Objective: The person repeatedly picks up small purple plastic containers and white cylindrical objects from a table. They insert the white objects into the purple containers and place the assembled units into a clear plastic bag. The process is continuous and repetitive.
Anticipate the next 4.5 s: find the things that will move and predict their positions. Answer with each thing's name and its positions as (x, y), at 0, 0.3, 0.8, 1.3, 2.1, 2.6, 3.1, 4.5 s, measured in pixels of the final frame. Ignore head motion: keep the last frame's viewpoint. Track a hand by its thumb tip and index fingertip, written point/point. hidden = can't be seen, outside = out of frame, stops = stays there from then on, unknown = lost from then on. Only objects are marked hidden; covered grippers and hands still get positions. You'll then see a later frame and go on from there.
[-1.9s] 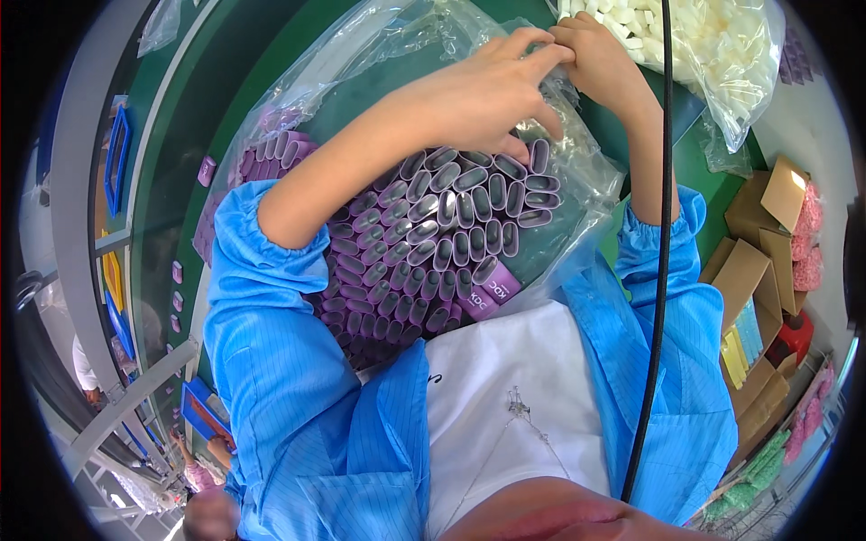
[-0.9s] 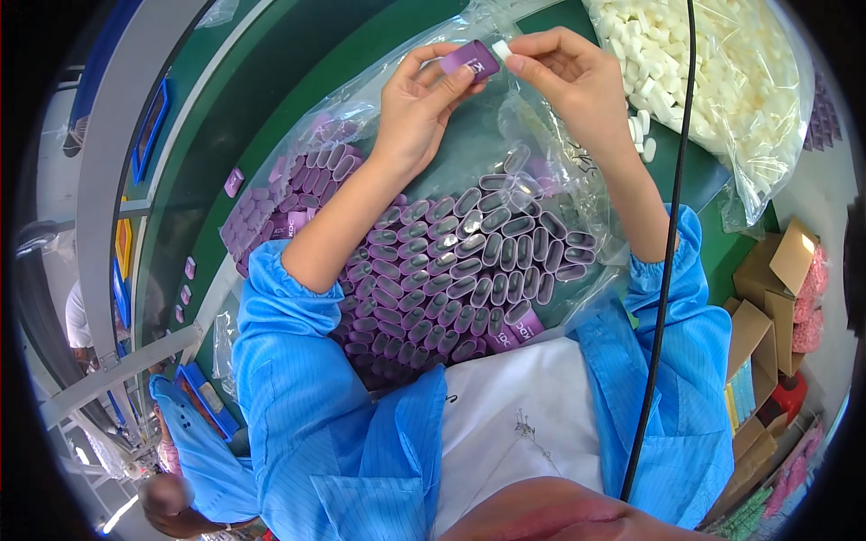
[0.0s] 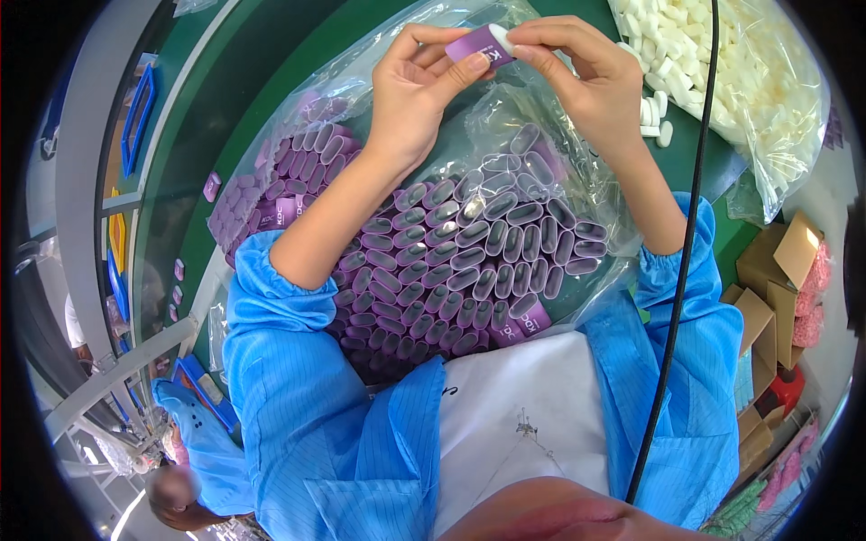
purple plastic container: (478, 49) (473, 49) (480, 49) (482, 40) (367, 50) (293, 71) stops
purple plastic container: hidden hidden hidden hidden (524, 139) (524, 139) (524, 139) (502, 88)
clear plastic bag: (433, 196) (433, 196) (433, 196) (433, 196) (453, 185) (474, 178) (482, 181) (458, 175)
left hand: (479, 61)/(467, 33) (477, 61)/(462, 32) (474, 59)/(463, 34) (468, 43)/(462, 25) (353, 17)/outside (561, 101)/(565, 87) (577, 107)/(582, 95) (492, 78)/(502, 57)
right hand: (527, 53)/(516, 37) (518, 57)/(514, 45) (513, 63)/(511, 43) (504, 75)/(514, 33) (602, 123)/(597, 103) (580, 159)/(594, 124) (598, 129)/(604, 128) (643, 84)/(642, 78)

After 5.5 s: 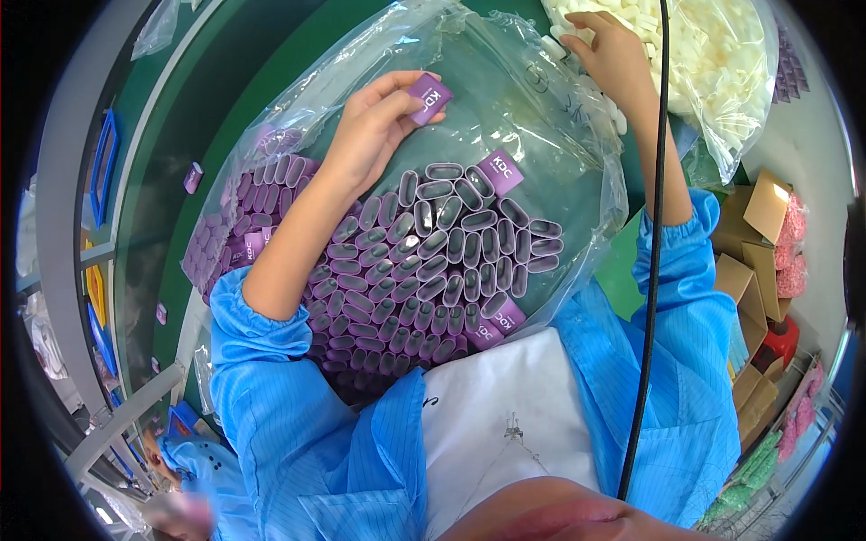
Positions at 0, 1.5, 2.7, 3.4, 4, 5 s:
purple plastic container: (428, 99) (421, 79) (425, 83) (246, 86) (185, 191) (185, 191)
white plastic insert: (574, 37) (439, 68) (431, 70) hidden hidden hidden
purple plastic container: (499, 172) (499, 172) (499, 172) (499, 172) (482, 96) (433, 92)
white plastic insert: hidden hidden hidden hidden (564, 18) (448, 89)
left hand: (417, 96)/(434, 81) (426, 95)/(422, 60) (426, 88)/(430, 56) (249, 62)/(240, 46) (483, 117)/(465, 101) (463, 107)/(451, 90)
right hand: (566, 37)/(571, 26) (453, 78)/(446, 65) (454, 93)/(444, 67) (550, 52)/(559, 47) (565, 22)/(574, 14) (464, 97)/(454, 84)

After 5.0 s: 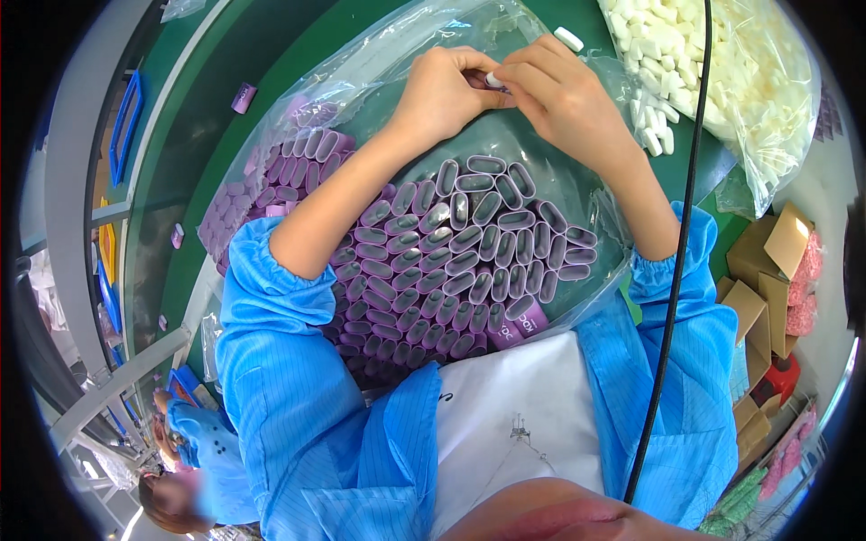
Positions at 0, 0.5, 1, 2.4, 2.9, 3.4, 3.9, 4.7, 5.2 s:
purple plastic container: (482, 81) (488, 84) (480, 83) (293, 56) stops
purple plastic container: (521, 180) (521, 180) (521, 180) (525, 183) (504, 81) (496, 53) (502, 60) (509, 57) (522, 60)
white plastic insert: (568, 39) (568, 39) (568, 39) (580, 28) (539, 32) (522, 45) (513, 51) (502, 44) (514, 52)
left hand: (507, 100)/(496, 81) (509, 105)/(500, 83) (510, 105)/(499, 83) (536, 207)/(541, 165) (486, 87)/(488, 70) (491, 63)/(492, 38) (501, 76)/(502, 47) (498, 71)/(498, 44) (492, 64)/(496, 37)
right hand: (511, 90)/(503, 76) (533, 82)/(512, 73) (529, 100)/(492, 83) (565, 34)/(581, 28) (556, 37)/(553, 27) (537, 56)/(534, 42) (527, 64)/(522, 47) (527, 75)/(519, 53) (534, 73)/(534, 42)

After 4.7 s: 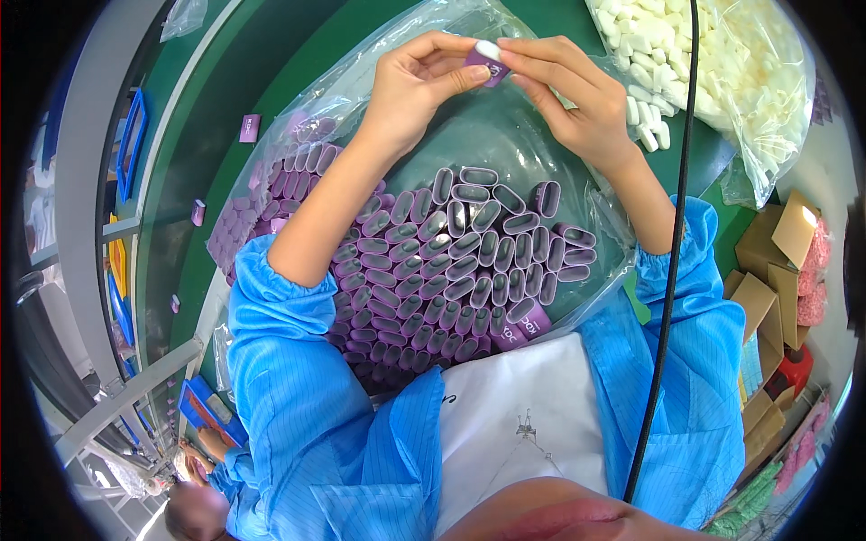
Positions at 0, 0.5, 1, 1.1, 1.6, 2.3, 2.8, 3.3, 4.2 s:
purple plastic container: (486, 65) (496, 66) (287, 70) (287, 72) (296, 91) stops
purple plastic container: (547, 199) (547, 199) (547, 199) (547, 199) (539, 176) (581, 146) (596, 158) (274, 73) (239, 178)
white plastic insert: hidden hidden (644, 137) (644, 137) (648, 130) (592, 140) (587, 141) hidden hidden
purple plastic container: hidden hidden hidden hidden hidden (513, 201) (513, 201) (513, 201) (580, 145)
white plastic insert: hidden hidden hidden hidden hidden (674, 143) (674, 143) (658, 134) (637, 150)
left hand: (486, 77)/(485, 51) (481, 71)/(482, 43) (282, 62)/(266, 49) (310, 43)/(296, 25) (549, 191)/(542, 157) (559, 155)/(579, 123) (558, 152)/(571, 122) (272, 64)/(275, 60) (538, 144)/(551, 113)
right hand: (514, 79)/(503, 59) (521, 77)/(517, 46) (668, 103)/(674, 102) (672, 126)/(677, 125) (650, 143)/(661, 141) (597, 153)/(596, 137) (597, 169)/(602, 156) (666, 127)/(678, 128) (638, 164)/(647, 144)

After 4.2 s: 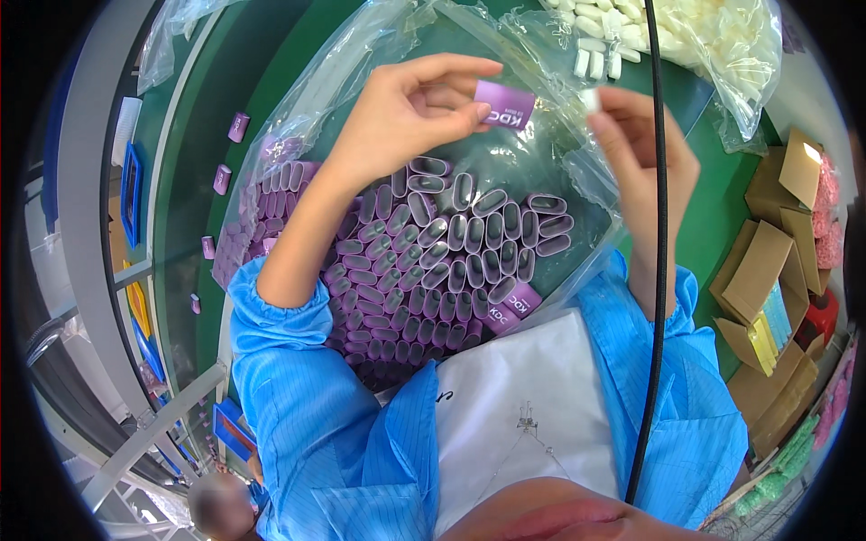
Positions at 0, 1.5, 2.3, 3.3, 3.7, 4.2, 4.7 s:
purple plastic container: (505, 105) (315, 40) (224, 156) stops
purple plastic container: (429, 165) (429, 165) (427, 162) (474, 97) (472, 111) (485, 115) (491, 119)
white plastic insert: hidden hidden hidden (561, 76) (502, 108) (509, 105) (514, 112)
left hand: (484, 117)/(495, 84) (289, 46)/(300, 31) (456, 178)/(440, 136) (490, 118)/(494, 77) (491, 130)/(499, 96) (494, 133)/(505, 87) (498, 137)/(511, 88)
right hand: (595, 115)/(601, 93) (641, 75)/(643, 72) (583, 74)/(601, 73) (560, 93)/(562, 52) (512, 120)/(509, 107) (526, 121)/(521, 103) (517, 135)/(511, 110)

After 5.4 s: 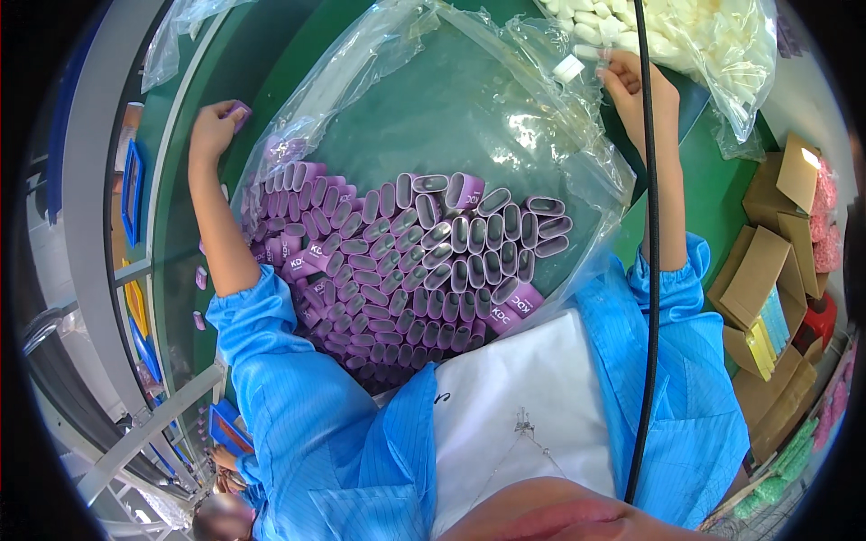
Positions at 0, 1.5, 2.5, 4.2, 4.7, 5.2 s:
purple plastic container: (238, 114) (209, 218) (209, 218) (209, 218) (209, 218) hidden
purple plastic container: (464, 192) (500, 125) (506, 114) (224, 157) (224, 157) hidden
white plastic insert: hidden (521, 116) (526, 97) hidden hidden hidden
purple plastic container: hidden hidden hidden (480, 130) (485, 134) (247, 92)
white plastic insert: hidden (588, 79) (588, 79) (507, 128) (505, 126) hidden
left hand: (239, 108)/(238, 101) (493, 140)/(512, 107) (482, 107)/(493, 80) (495, 148)/(492, 111) (489, 135)/(489, 104) (246, 89)/(245, 86)
right hand: (601, 77)/(601, 58) (532, 124)/(530, 111) (538, 130)/(545, 102) (517, 138)/(515, 126) (523, 145)/(522, 129) (632, 69)/(633, 59)

